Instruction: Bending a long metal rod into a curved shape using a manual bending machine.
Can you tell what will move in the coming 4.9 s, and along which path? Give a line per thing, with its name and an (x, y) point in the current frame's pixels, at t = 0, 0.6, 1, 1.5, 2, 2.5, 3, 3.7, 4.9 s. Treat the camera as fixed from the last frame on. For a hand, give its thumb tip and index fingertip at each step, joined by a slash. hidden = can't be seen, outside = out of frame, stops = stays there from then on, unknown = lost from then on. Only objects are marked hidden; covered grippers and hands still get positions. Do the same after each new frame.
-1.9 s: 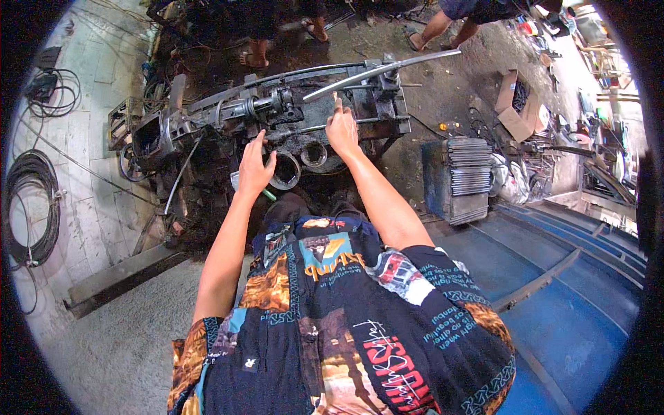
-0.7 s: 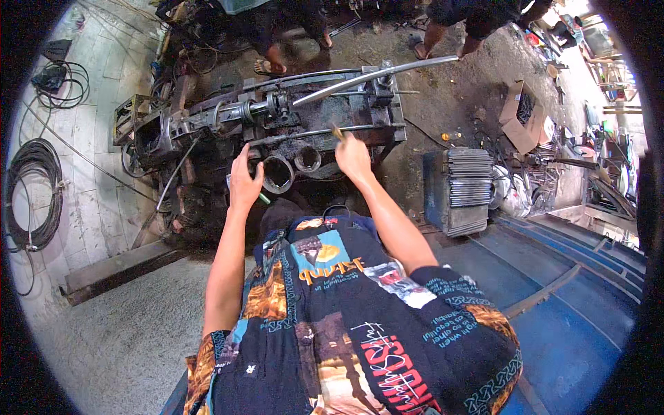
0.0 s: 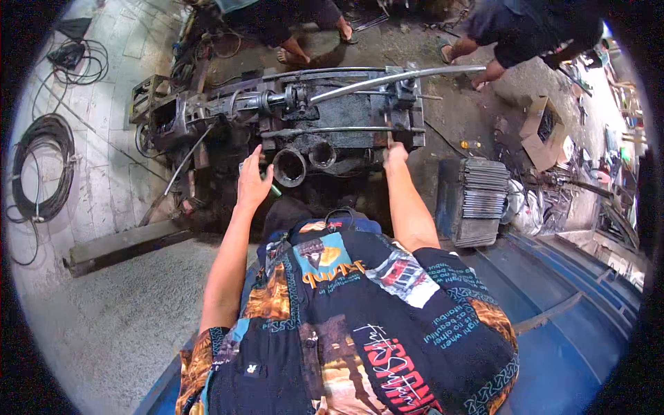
thin metal rod: (185, 161) (185, 161) (185, 161) (203, 163) (159, 168) (153, 159) (158, 150) (163, 149) (151, 151)
dark dirty rag: hidden hidden hidden hidden (190, 151) (147, 138) (151, 128) stops
metal handwheel: (145, 140) (145, 140) (145, 140) (145, 140) (145, 140) (145, 140) (156, 137) stops
left hand: (270, 166)/(259, 146) (270, 160)/(259, 140) (223, 121)/(205, 92) (161, 145)/(158, 140) (199, 165)/(194, 150) (147, 147)/(139, 141) (150, 126)/(144, 131) (156, 134)/(147, 142) (156, 128)/(154, 136)
right hand: (393, 139)/(389, 142) (332, 165)/(329, 164) (248, 137)/(244, 143) (225, 140)/(224, 139) (187, 154)/(188, 153) (177, 154)/(183, 145) (181, 137)/(189, 133) (184, 136)/(191, 135) (174, 134)/(173, 133)

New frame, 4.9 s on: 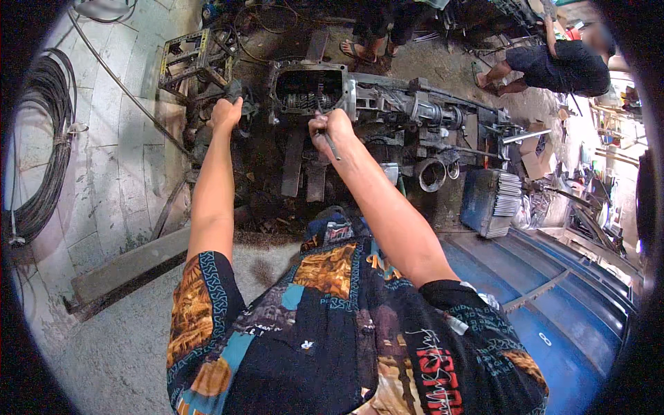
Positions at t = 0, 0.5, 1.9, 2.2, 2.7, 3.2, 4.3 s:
thin metal rod: (326, 135) (343, 135) (417, 169) (423, 157) (419, 160) (419, 161) (405, 157)
dark dirty rag: (233, 94) (234, 91) (290, 140) (295, 141) (289, 141) (304, 144) hidden
left hand: (240, 98)/(225, 107) (239, 93)/(222, 100) (299, 145)/(274, 140) (299, 149)/(278, 142) (294, 151)/(274, 139) (310, 151)/(294, 138) (405, 182)/(397, 176)
right hand: (323, 115)/(318, 112) (335, 120)/(334, 122) (410, 156)/(408, 150) (411, 145)/(404, 149) (403, 141)/(400, 148) (412, 133)/(405, 141) (512, 118)/(509, 117)

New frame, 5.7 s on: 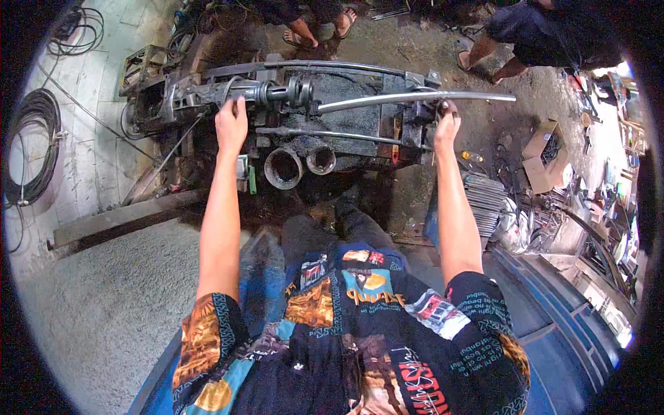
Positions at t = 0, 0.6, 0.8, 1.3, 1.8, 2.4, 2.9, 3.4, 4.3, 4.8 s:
small brush with orange handle: (395, 151) (395, 151) (395, 151) (395, 151) (395, 151) (395, 151) (395, 151) (395, 151) (395, 151) (402, 130)
sliding carriage with long silver bar handle: (421, 96) (421, 116) (417, 120) (393, 119) (381, 119) (381, 128) (382, 134) (382, 122) (374, 82) (370, 79)
left hand: (245, 98)/(242, 104) (265, 63)/(270, 61) (265, 63)/(272, 61) (267, 65)/(274, 60) (266, 65)/(275, 59) (268, 65)/(276, 58) (269, 64)/(277, 59) (269, 61)/(275, 56) (263, 183)/(255, 173) (264, 183)/(258, 172)
right hand: (447, 108)/(444, 102) (433, 91)/(424, 91) (430, 92)/(418, 91) (407, 89)/(394, 88) (394, 86)/(382, 86) (395, 86)/(382, 87) (394, 87)/(383, 90) (394, 83)/(383, 83) (376, 80)/(389, 66) (394, 163)/(400, 154)

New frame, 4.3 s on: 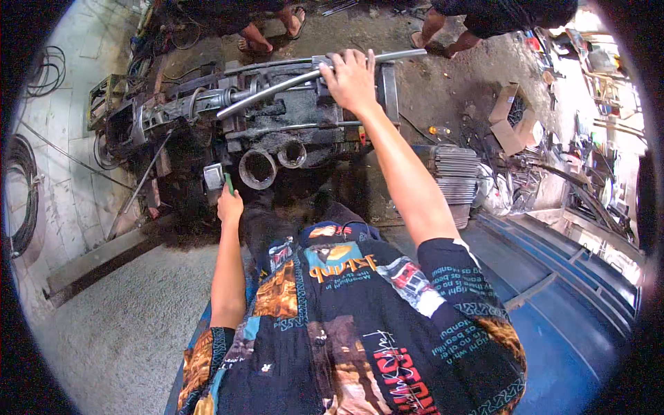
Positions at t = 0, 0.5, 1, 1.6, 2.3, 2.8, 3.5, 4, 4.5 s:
small brush with orange handle: (362, 135) (360, 114) (361, 118) (290, 107) (278, 108) (281, 126) (278, 102) (283, 101) (318, 148)
right hand: (322, 69)/(333, 54) (357, 146)/(362, 137) (357, 137)/(366, 134) (296, 128)/(299, 120) (283, 128)/(291, 115) (280, 142)/(284, 128) (280, 122)/(287, 108) (283, 124)/(290, 112) (325, 163)/(329, 154)

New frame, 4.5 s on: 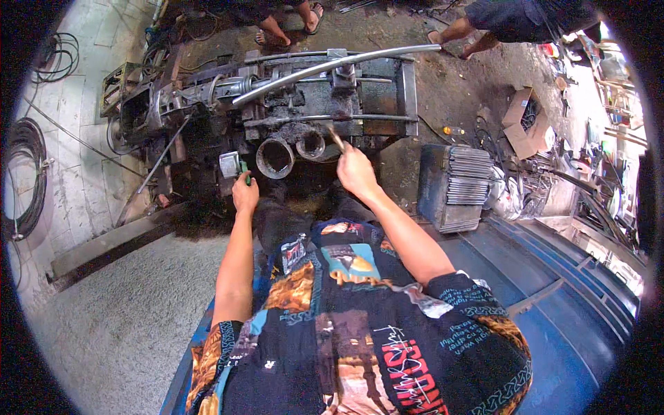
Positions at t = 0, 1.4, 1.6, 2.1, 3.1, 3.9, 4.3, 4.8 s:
small brush with orange handle: (336, 139) (378, 131) stops
right hand: (342, 155)/(346, 146) (331, 44)/(343, 40) (329, 45)/(345, 47) (320, 55)/(341, 54) (324, 52)/(340, 52) stops

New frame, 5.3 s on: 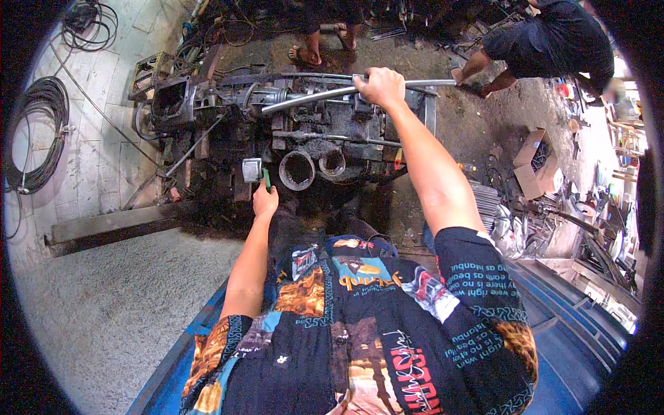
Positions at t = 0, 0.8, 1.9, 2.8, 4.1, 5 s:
sliding carriage with long silver bar handle: (361, 88) (360, 88) (359, 88) (357, 89) (344, 88) (344, 88)
left hand: (273, 186)/(264, 177) (273, 186)/(264, 177) (273, 186)/(264, 177) (271, 185)/(264, 179) (229, 187)/(225, 183) (199, 165)/(197, 159)
right hand: (355, 78)/(369, 80) (354, 79)/(368, 79) (354, 78)/(369, 81) (351, 78)/(367, 80) (332, 98)/(344, 85) (221, 141)/(217, 143)

